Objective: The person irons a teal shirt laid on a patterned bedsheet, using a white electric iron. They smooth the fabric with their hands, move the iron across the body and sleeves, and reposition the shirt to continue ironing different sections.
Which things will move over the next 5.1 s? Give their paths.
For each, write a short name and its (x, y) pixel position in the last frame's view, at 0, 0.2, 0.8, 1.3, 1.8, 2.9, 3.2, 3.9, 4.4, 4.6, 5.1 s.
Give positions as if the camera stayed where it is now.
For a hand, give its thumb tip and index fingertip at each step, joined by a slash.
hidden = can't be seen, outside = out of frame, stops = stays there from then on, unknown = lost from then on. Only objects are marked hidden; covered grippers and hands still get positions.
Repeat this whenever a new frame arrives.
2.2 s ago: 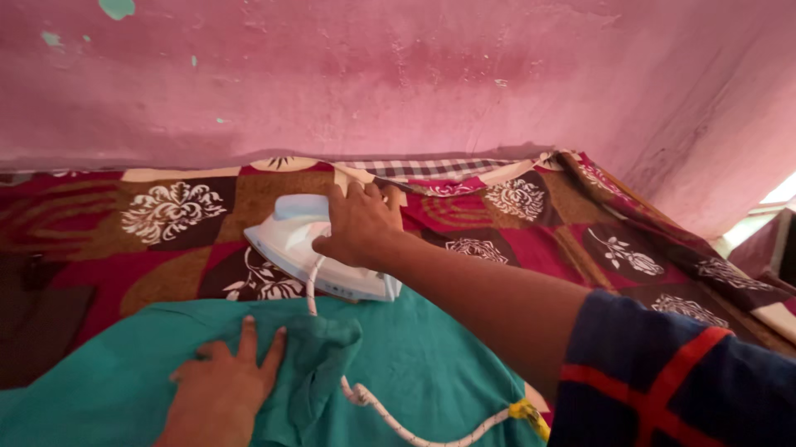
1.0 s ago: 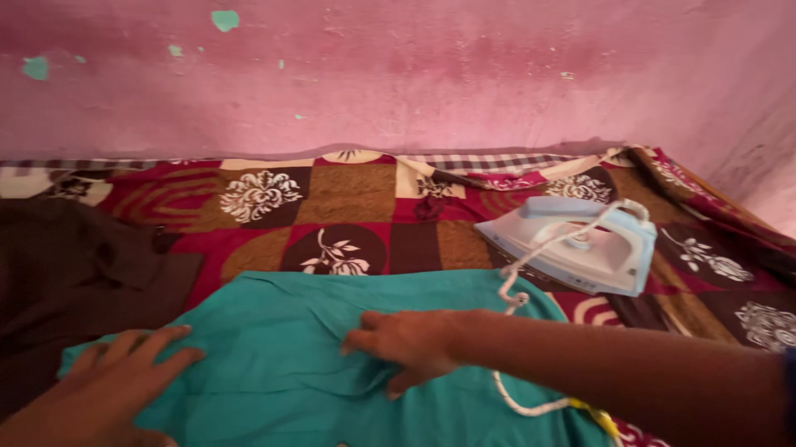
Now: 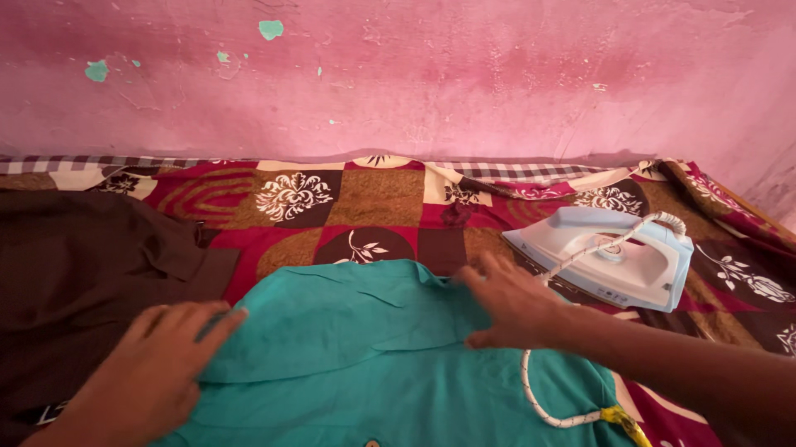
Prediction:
white and blue electric iron: (606, 258) (606, 258) (606, 258) (606, 258) (606, 258) (606, 258) (606, 258) (606, 258) (609, 263) (609, 269) (487, 160)
teal shirt: (367, 360) (363, 358) (360, 333) (362, 355) (358, 356) (313, 347) (316, 389) stops
left hand: (190, 375)/(241, 308) (196, 350)/(214, 322) (151, 319)/(143, 296) (130, 360)/(163, 328) (117, 362)/(156, 329) (239, 313)/(230, 322) (273, 308)/(268, 277) (412, 361)/(424, 284) (412, 362)/(425, 284) (411, 362)/(425, 283) (372, 335)/(352, 268)
right hand: (468, 343)/(454, 281) (466, 324)/(450, 278) (476, 210)/(463, 212) (496, 333)/(489, 300) (517, 357)/(519, 307) (319, 256)/(319, 236) (353, 277)/(359, 241) (528, 251)/(539, 198) (556, 265)/(578, 226) (568, 267)/(584, 229) (470, 152)/(491, 114)

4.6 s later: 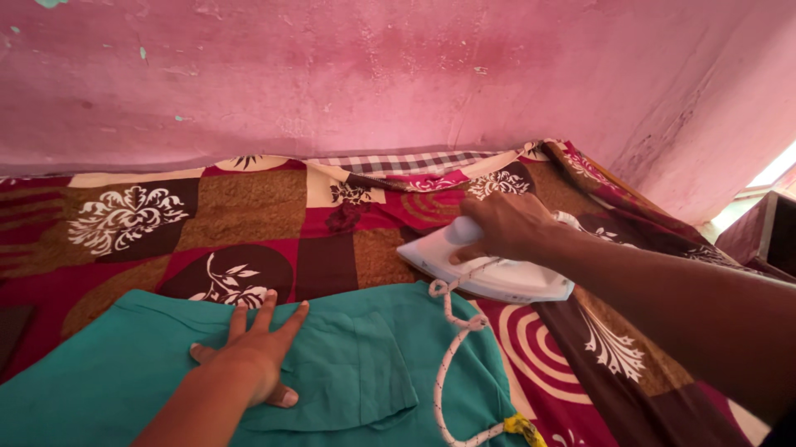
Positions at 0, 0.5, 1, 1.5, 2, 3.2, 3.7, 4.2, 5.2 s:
white and blue electric iron: (491, 261) (326, 160) (46, 438) (100, 409) (93, 424) outside outside (103, 404) (212, 356)
left hand: (292, 407)/(306, 305) (225, 394)/(189, 312) outside outside outside outside outside outside (84, 390)/(75, 326)
right hand: (454, 263)/(467, 220) (310, 151)/(334, 101) outside outside/(72, 350) outside/(80, 350) outside/(22, 398) outside/(50, 414) (6, 421)/(69, 333) (128, 357)/(186, 291)

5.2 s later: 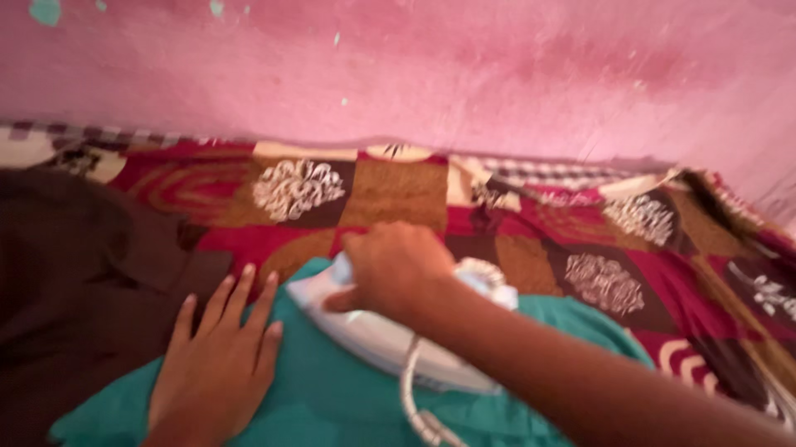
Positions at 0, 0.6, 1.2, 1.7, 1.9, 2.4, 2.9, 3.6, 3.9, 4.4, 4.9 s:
white and blue electric iron: (400, 329) (406, 329) (517, 363) (490, 354) (578, 376) (500, 385) (504, 412) (534, 431) (612, 435) (702, 398) (704, 382)
left hand: (273, 332)/(269, 276) (270, 332)/(261, 270) (268, 334)/(279, 276) (267, 334)/(277, 277) (261, 339)/(271, 282) (260, 339)/(273, 282) (262, 334)/(274, 282) (266, 333)/(274, 280) (267, 332)/(272, 282) (518, 436)/(509, 367) (416, 336)/(417, 314)
right hand: (326, 313)/(365, 264) (337, 311)/(366, 258) (451, 359)/(461, 296) (431, 355)/(440, 291) (515, 371)/(513, 304) (442, 408)/(445, 339) (457, 444)/(462, 367) outside/(484, 371) (558, 443)/(545, 357) (623, 350)/(635, 309) (584, 318)/(600, 278)

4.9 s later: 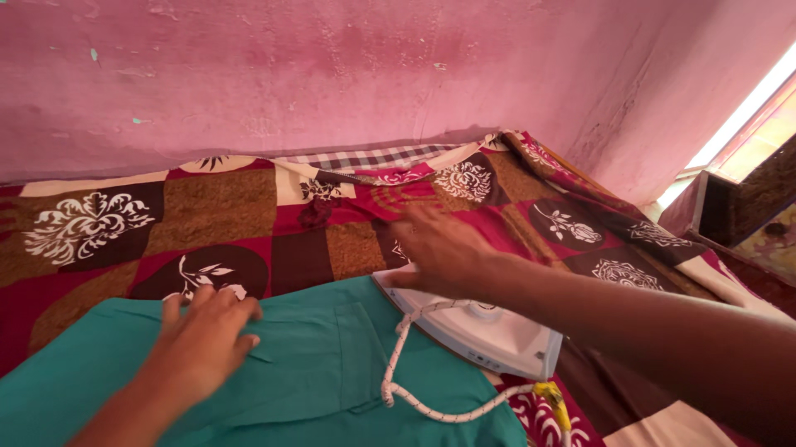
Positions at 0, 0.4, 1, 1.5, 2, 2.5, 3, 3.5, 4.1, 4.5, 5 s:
white and blue electric iron: (479, 317) (479, 317) (479, 317) (479, 317) (479, 317) (479, 317) (479, 317) (479, 317) (476, 320) (481, 307) (244, 357)
teal shirt: (274, 372) (246, 367) (176, 389) (178, 421) (165, 395) (183, 393) (182, 391) (195, 411) stops
left hand: (245, 346)/(248, 323) (206, 317)/(223, 302) (130, 348)/(77, 291) outside (141, 350)/(67, 306) (147, 351)/(79, 310) (152, 355)/(93, 307) (148, 366)/(107, 316) (332, 382)/(263, 322) (323, 395)/(265, 328) (113, 424)/(59, 354)
right hand: (388, 284)/(404, 243) (366, 308)/(355, 287) (240, 419)/(230, 349) (293, 430)/(280, 408) (165, 401)/(171, 329) (207, 304)/(213, 295) (174, 300)/(174, 296) (227, 385)/(240, 305) (393, 276)/(434, 246) (417, 270)/(446, 248) (190, 366)/(234, 291)

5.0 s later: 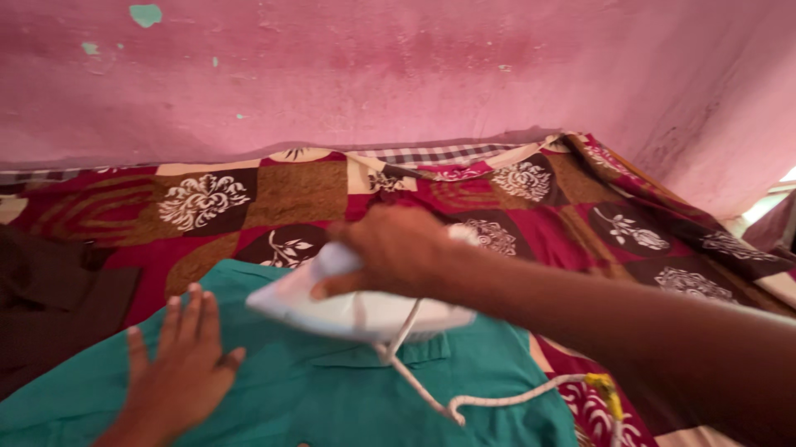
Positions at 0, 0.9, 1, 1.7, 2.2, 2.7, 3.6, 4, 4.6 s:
white and blue electric iron: (367, 296) (311, 303) (310, 317) (321, 353) (260, 287) (263, 291) (397, 307) (429, 287) (330, 275)
left hand: (240, 348)/(205, 290) (211, 377)/(161, 317) (213, 377)/(159, 314) (214, 381)/(155, 316) (220, 382)/(139, 320) (219, 383)/(149, 314) (216, 381)/(174, 314) (211, 359)/(199, 313) (249, 363)/(218, 277)
right hand: (321, 300)/(345, 251) (252, 296)/(286, 252) (260, 318)/(292, 275) (265, 366)/(301, 317) (195, 284)/(237, 243) (203, 288)/(242, 246) (353, 313)/(365, 267) (382, 277)/(398, 239) (281, 278)/(305, 240)

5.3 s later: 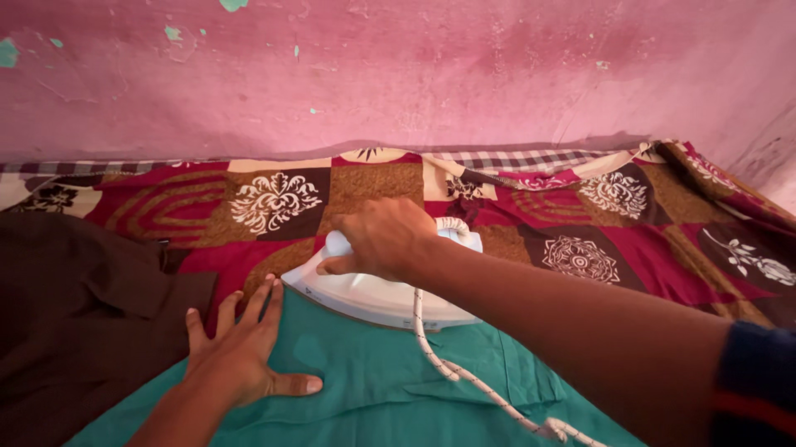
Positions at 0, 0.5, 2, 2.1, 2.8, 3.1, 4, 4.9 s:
white and blue electric iron: (386, 283) (379, 287) (417, 270) (431, 272) (534, 282) (586, 271) (586, 271) (581, 275)
left hand: (321, 399)/(273, 282) (324, 398)/(266, 279) (321, 402)/(270, 280) (321, 401)/(270, 281) (315, 394)/(270, 282) (305, 395)/(286, 266) (289, 392)/(349, 285) (442, 441)/(473, 388)
right hand: (319, 275)/(344, 238) (311, 272)/(326, 228) (359, 270)/(362, 225) (371, 268)/(382, 227) (482, 267)/(493, 227) (509, 234)/(508, 209) (433, 356)/(447, 269) (542, 261)/(543, 217)

